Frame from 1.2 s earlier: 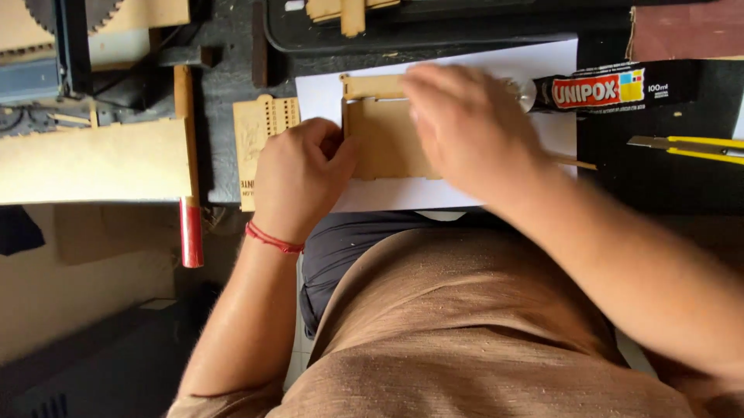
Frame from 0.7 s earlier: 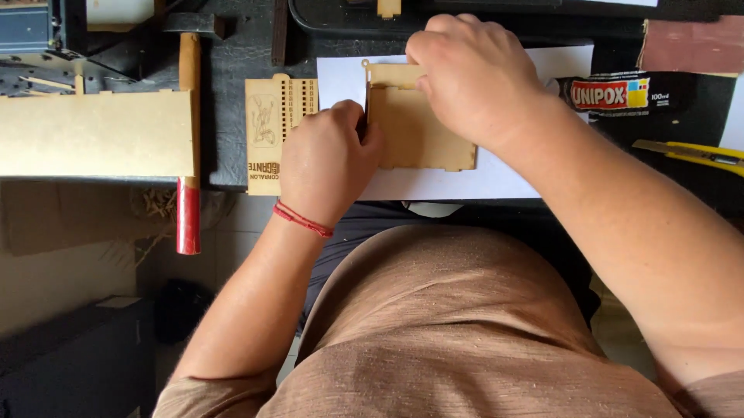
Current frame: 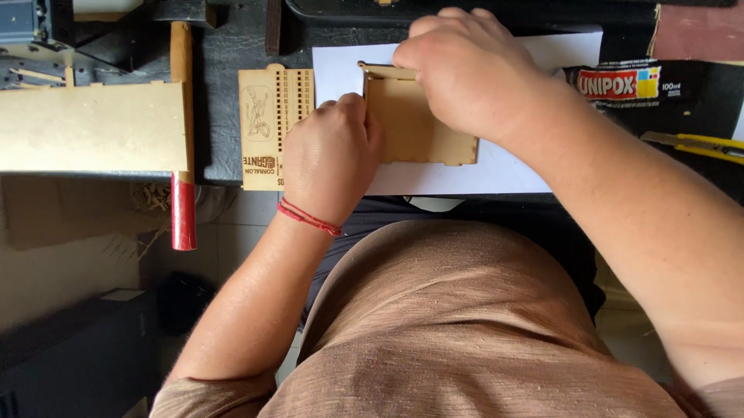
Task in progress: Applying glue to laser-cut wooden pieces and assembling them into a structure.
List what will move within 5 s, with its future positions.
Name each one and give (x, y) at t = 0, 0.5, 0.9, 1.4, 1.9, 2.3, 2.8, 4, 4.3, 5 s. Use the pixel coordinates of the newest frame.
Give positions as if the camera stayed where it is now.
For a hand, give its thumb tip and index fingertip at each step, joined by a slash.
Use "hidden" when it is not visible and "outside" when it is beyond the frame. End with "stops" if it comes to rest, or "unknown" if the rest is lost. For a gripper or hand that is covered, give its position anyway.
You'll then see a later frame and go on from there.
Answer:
laser-cut wooden box base with side wall: (418, 122) (418, 130) (418, 131) (418, 132) (423, 132) (425, 131) (411, 117) (392, 129) (403, 135) (421, 134)
narrow wooden side strip with eyelet: (401, 72) (373, 69) (372, 65) (369, 68) (369, 72) (378, 70) (392, 58) (405, 108) (430, 116) (417, 124)
left hand: (361, 113)/(352, 132) (361, 116)/(350, 134) (361, 116)/(352, 133) (360, 112)/(354, 133) (360, 114)/(353, 135) (362, 114)/(354, 134) (373, 116)/(354, 100) (402, 147)/(382, 117) (410, 148)/(389, 133) (403, 166)/(411, 115)
right hand: (444, 76)/(430, 86) (406, 77)/(400, 81) (415, 75)/(405, 85) (413, 79)/(405, 86) (394, 80)/(398, 90) (388, 83)/(399, 84) (398, 65)/(365, 57) (501, 45)/(411, 63) outside outside/(349, 35)

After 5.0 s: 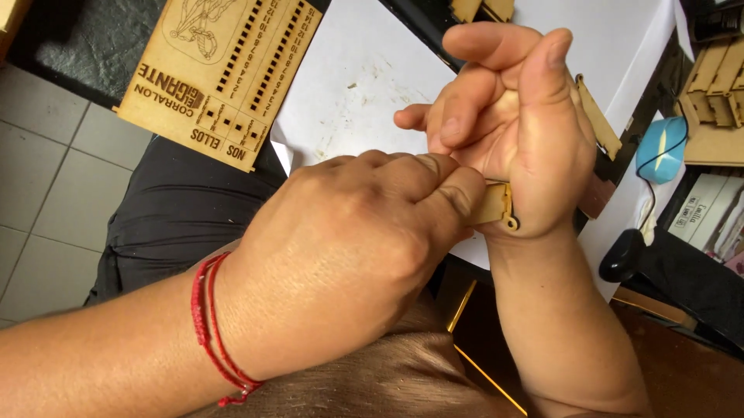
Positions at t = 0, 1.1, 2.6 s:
laser-cut wooden box base with side wall: (481, 206) (485, 212) (471, 142)
narrow wooden side strip with eyelet: (509, 206) (520, 213) (509, 139)
left hand: (437, 228)/(476, 177) (465, 224)/(467, 184) (474, 176)/(458, 120)
right hand: (561, 42)/(452, 37) (678, 22)/(551, 7) outside/(636, 53)

